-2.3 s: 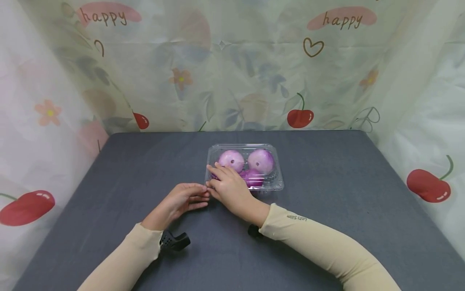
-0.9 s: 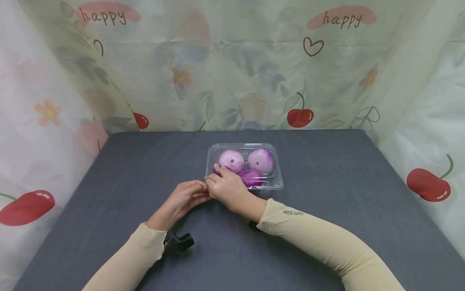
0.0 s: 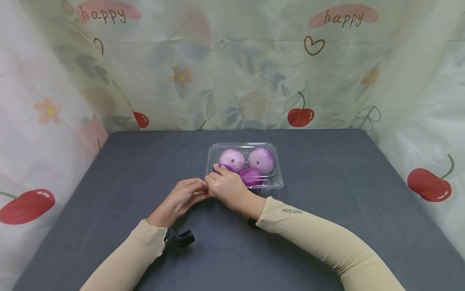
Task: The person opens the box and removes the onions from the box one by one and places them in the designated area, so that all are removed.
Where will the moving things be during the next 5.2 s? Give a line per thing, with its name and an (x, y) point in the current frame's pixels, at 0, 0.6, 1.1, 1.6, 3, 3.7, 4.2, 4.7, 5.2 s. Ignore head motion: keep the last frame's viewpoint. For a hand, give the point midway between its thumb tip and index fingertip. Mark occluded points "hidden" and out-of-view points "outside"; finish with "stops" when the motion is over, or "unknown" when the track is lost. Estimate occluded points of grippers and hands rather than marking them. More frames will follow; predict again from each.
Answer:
right hand: (209, 181) (209, 182) (209, 180) (215, 178) (265, 173) (269, 162) (271, 137) (270, 117) (273, 127)

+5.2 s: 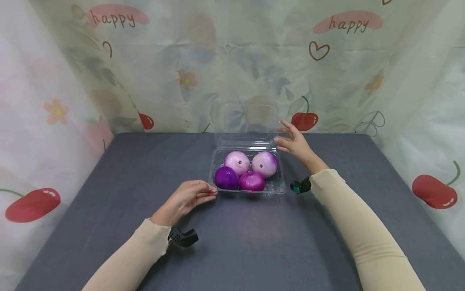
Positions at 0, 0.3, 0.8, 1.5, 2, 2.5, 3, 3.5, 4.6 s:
right hand: (277, 130) (274, 140) (272, 145) (273, 150) (272, 150) (272, 150) (274, 139) (265, 148) (261, 164)

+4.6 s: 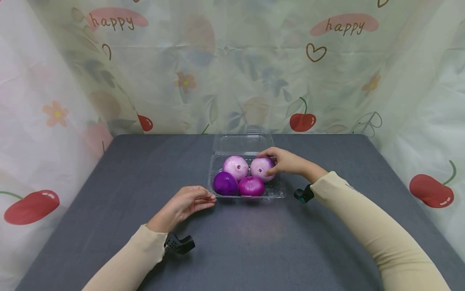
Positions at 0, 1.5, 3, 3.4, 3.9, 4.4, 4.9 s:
purple onion with pale underside: (263, 168) (264, 169) (297, 150) (305, 150) (313, 152) stops
right hand: (260, 164) (261, 169) (294, 148) (306, 148) stops

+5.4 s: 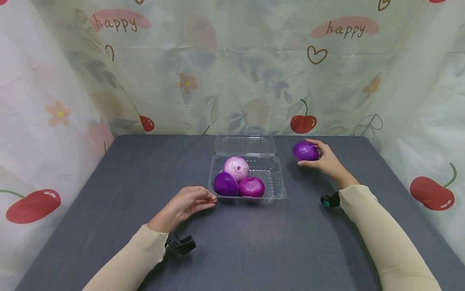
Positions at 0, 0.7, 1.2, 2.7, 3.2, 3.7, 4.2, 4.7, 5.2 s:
right hand: (300, 150) (296, 157) (296, 157) (296, 155) (297, 140) (265, 155) (248, 178) (247, 184) (247, 184)

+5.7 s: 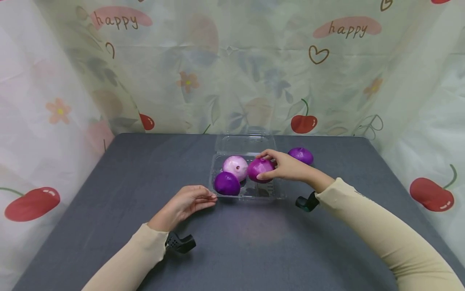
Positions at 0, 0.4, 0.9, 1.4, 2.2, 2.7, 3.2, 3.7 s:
magenta onion: (261, 170) (280, 148) (313, 133) (327, 143) (326, 155) stops
right hand: (256, 167) (277, 144) (309, 129) (324, 138) (321, 150) stops

